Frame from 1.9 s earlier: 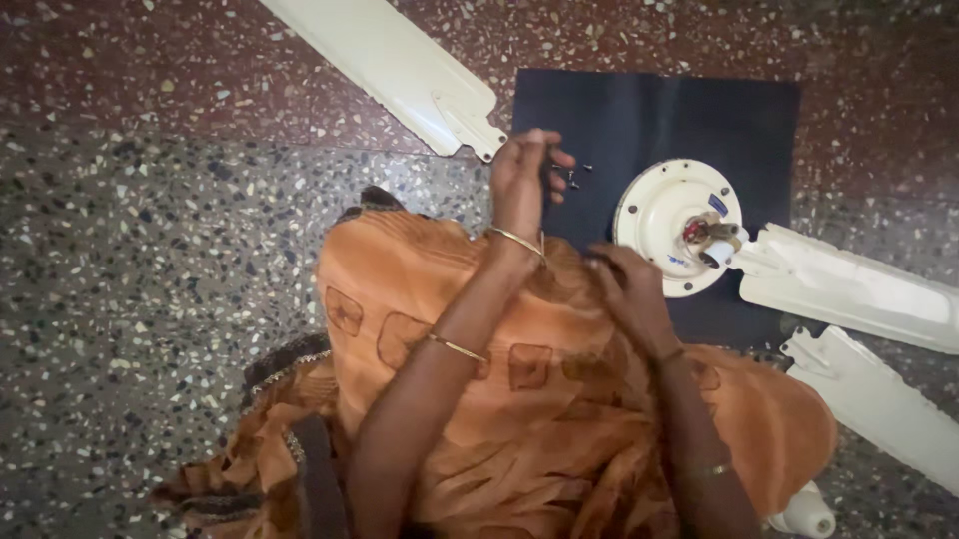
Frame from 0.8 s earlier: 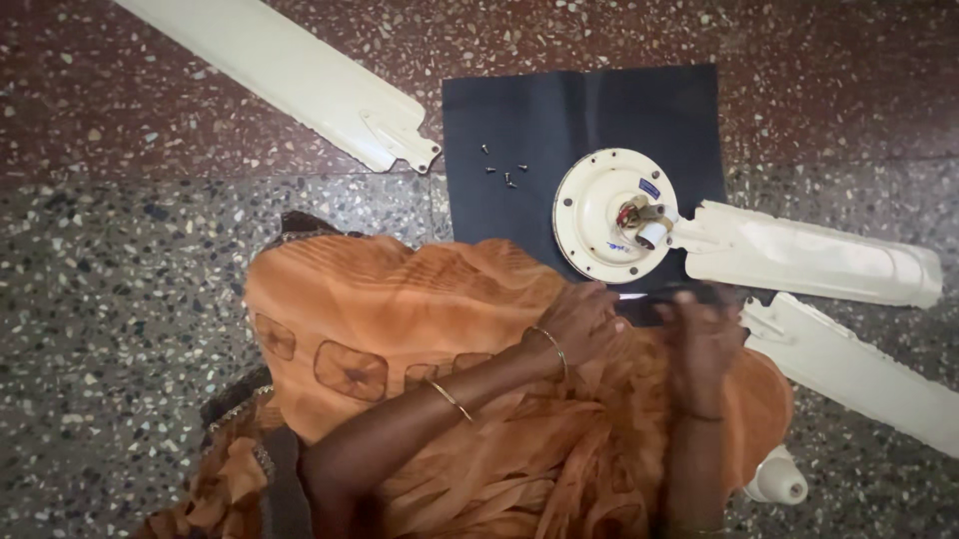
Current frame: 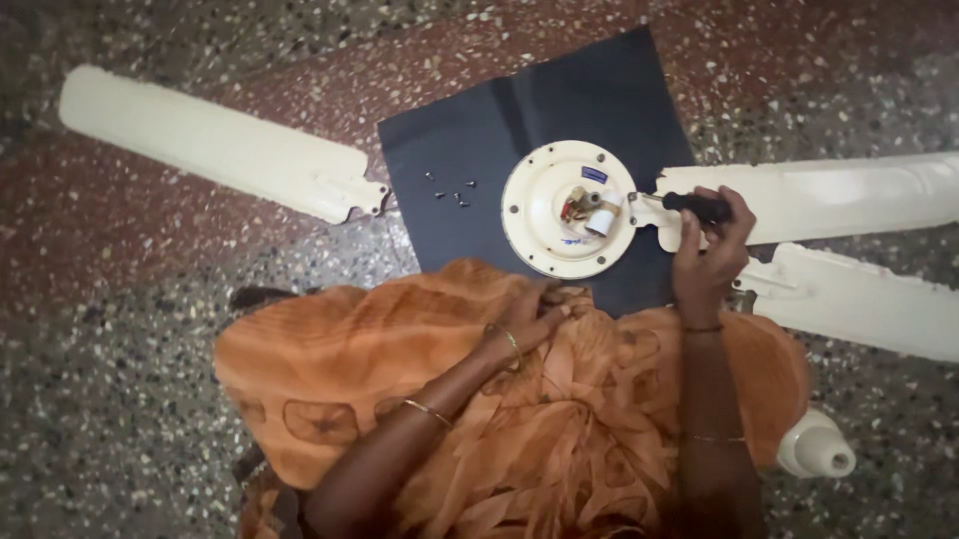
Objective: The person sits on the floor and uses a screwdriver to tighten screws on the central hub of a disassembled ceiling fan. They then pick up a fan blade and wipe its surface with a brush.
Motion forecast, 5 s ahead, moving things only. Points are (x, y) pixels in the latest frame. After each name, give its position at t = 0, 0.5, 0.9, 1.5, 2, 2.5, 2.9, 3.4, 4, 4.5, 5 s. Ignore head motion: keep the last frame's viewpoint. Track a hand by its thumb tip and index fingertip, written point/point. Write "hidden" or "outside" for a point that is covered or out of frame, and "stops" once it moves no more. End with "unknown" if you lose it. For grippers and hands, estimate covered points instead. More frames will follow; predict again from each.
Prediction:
black-handled screwdriver: (683, 204) (682, 204) (679, 205) (681, 201) (686, 202) (679, 201) (681, 198) (683, 191) (635, 210) (633, 200) (629, 199)
left hand: (564, 311)/(559, 284) (566, 307)/(554, 283) (566, 309)/(553, 284) (557, 298)/(538, 271) (544, 286)/(512, 236) (546, 288)/(510, 237) (545, 289)/(513, 237) (541, 281)/(514, 232) (666, 215)/(667, 205) (664, 221)/(675, 196) (668, 222)/(657, 199)
right hand: (688, 212)/(724, 190) (683, 213)/(717, 189) (681, 214)/(713, 189) (680, 207)/(723, 175) (678, 199)/(724, 182) (682, 203)/(707, 179) (672, 198)/(717, 175) (664, 199)/(680, 186) (620, 216)/(627, 194) (616, 207)/(617, 192) (613, 201)/(614, 193)

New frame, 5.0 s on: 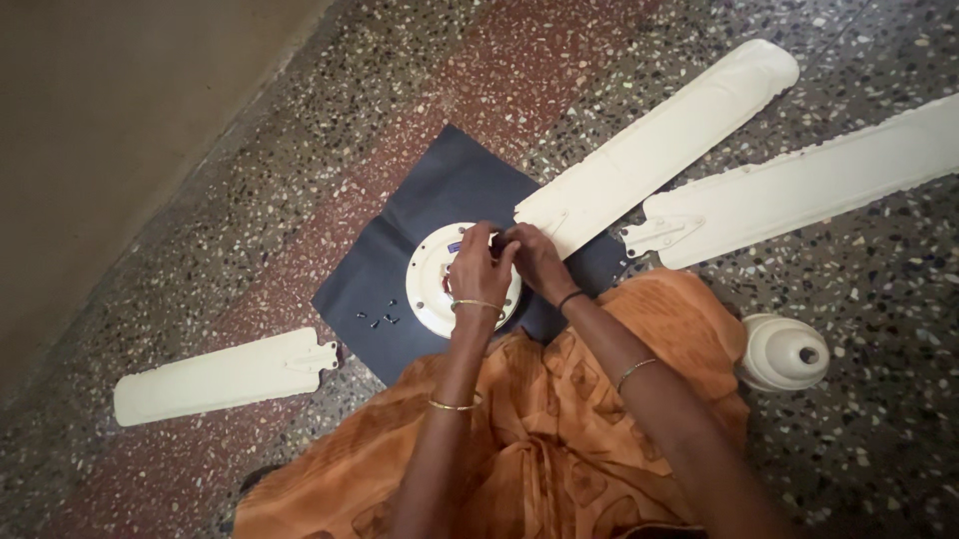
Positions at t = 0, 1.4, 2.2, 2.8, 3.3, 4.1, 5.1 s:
left hand: (516, 245)/(495, 235) (517, 254)/(502, 237) (509, 258)/(498, 236) (506, 263)/(493, 239) stops

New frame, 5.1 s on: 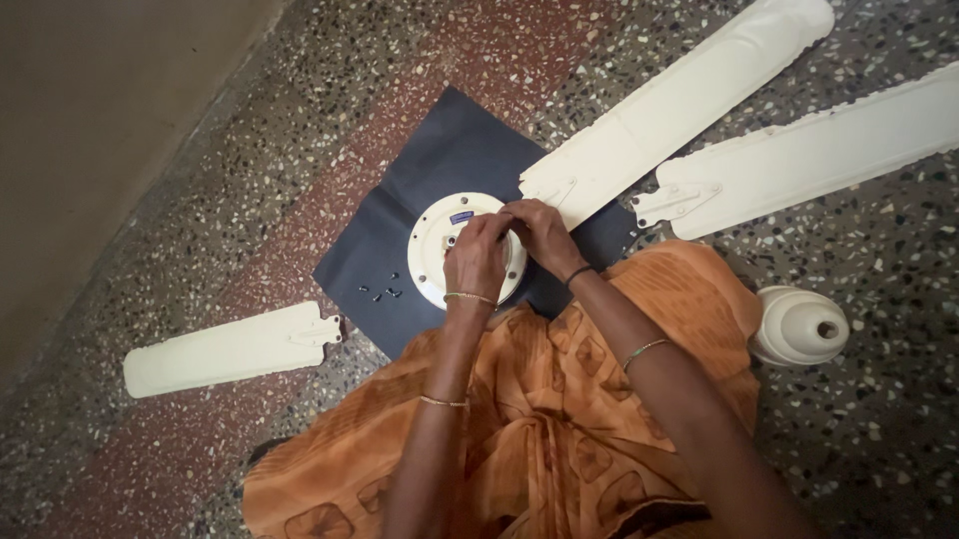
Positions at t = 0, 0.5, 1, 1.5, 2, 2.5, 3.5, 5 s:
left hand: (507, 236)/(502, 213) (509, 234)/(504, 215) (516, 241)/(491, 235) (517, 238)/(491, 230) (515, 241)/(495, 219) (503, 233)/(501, 208) (512, 234)/(493, 223) (514, 244)/(511, 212)

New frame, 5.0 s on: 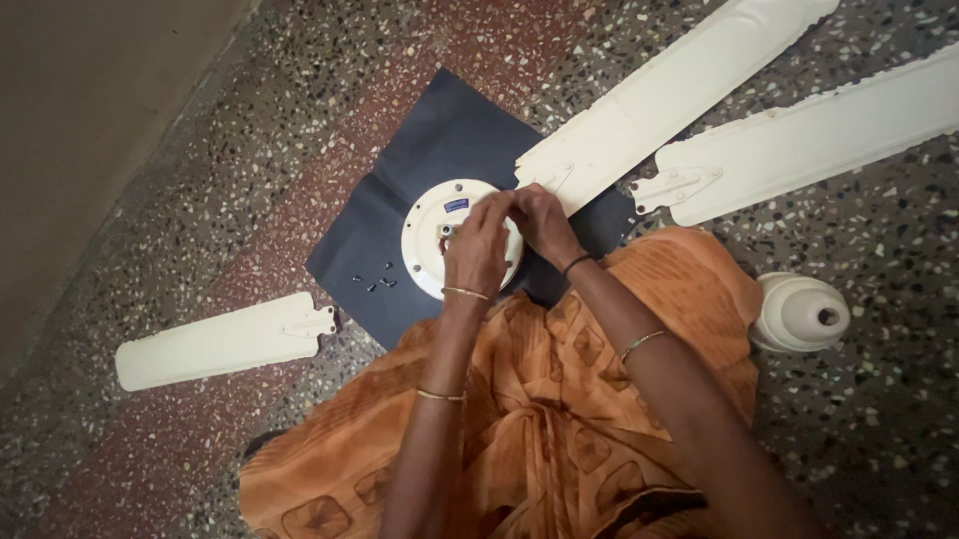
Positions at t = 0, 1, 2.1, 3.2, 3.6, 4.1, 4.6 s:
black-handled screwdriver: (509, 207) (502, 211) (539, 219) (527, 220) (553, 183) (573, 175) (559, 182)
left hand: (508, 231)/(504, 198) (506, 244)/(471, 214) (536, 368)/(533, 357) (354, 393)/(392, 359) (453, 275)/(441, 267) (460, 286)/(461, 271) (478, 283)/(480, 270)
right hand: (509, 207)/(500, 199) (514, 208)/(502, 194) (552, 215)/(522, 195) (529, 219)/(506, 202) (527, 198)/(526, 195) (538, 195)/(557, 171) (531, 201)/(545, 184)

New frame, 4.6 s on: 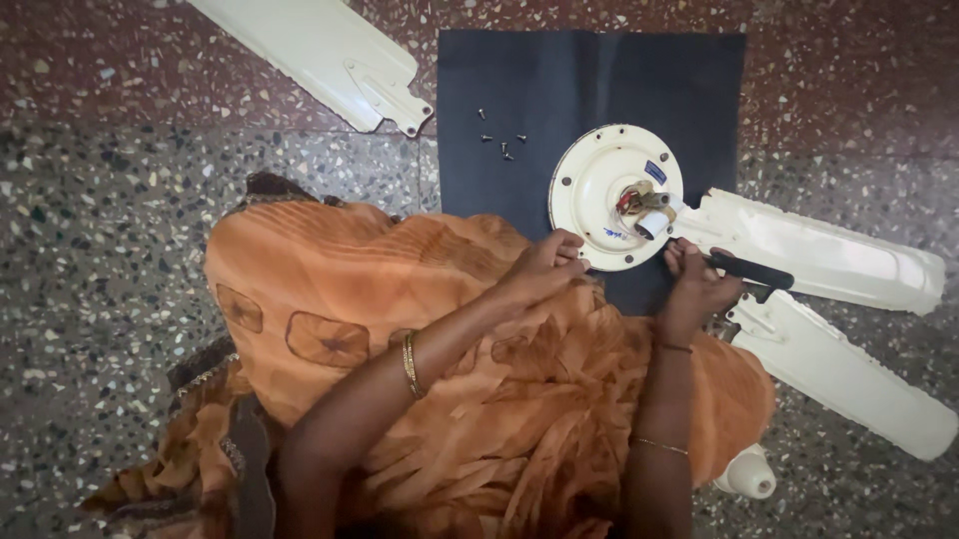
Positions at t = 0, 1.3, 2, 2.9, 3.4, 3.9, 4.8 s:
black-handled screwdriver: (736, 265) (696, 285) (697, 283) stops
left hand: (588, 263)/(581, 243) (559, 303)/(585, 262) (560, 296)/(581, 249) (560, 278)/(577, 222) (563, 292)/(578, 230) (560, 270)/(570, 208) (580, 258)/(593, 188)
right hand: (692, 247)/(716, 248) (659, 270)/(668, 270) stops

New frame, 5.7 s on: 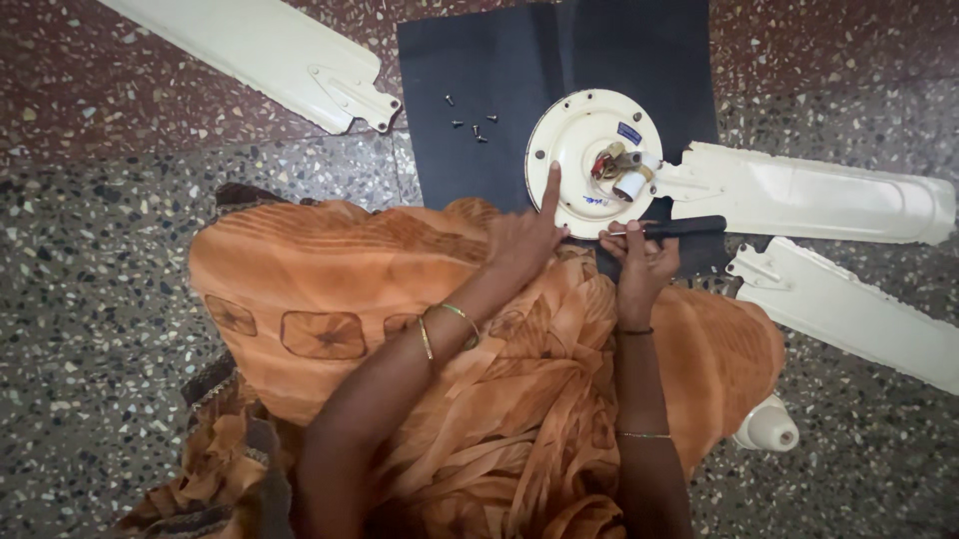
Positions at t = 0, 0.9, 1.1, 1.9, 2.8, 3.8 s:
left hand: (571, 236)/(551, 164) (575, 251)/(569, 178) (570, 232)/(558, 162) (564, 240)/(558, 171) (552, 254)/(564, 187) (563, 246)/(567, 187)

